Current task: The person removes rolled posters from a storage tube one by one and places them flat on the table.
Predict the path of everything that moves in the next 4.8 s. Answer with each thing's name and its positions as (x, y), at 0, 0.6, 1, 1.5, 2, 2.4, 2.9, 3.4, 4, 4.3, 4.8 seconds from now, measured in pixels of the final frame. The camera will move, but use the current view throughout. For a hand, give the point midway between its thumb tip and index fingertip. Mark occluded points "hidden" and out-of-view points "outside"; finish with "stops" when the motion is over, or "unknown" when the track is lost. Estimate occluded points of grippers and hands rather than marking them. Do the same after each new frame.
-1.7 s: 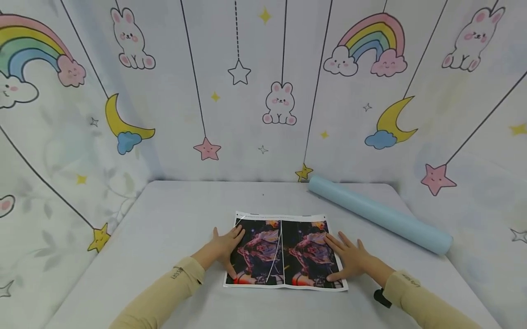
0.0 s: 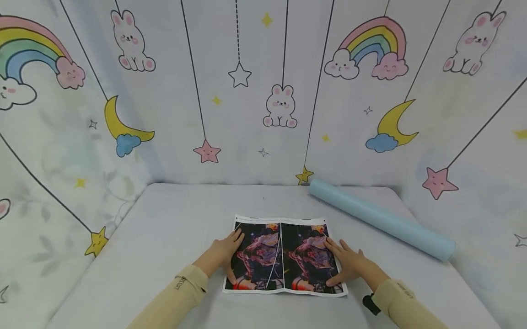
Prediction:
left hand: (241, 260) (242, 258) (257, 246) (274, 268) (266, 271) (255, 274) unknown
right hand: (329, 265) (327, 267) (319, 272) (303, 282) (295, 284) (296, 279) (304, 248) (300, 234) (305, 232) stops

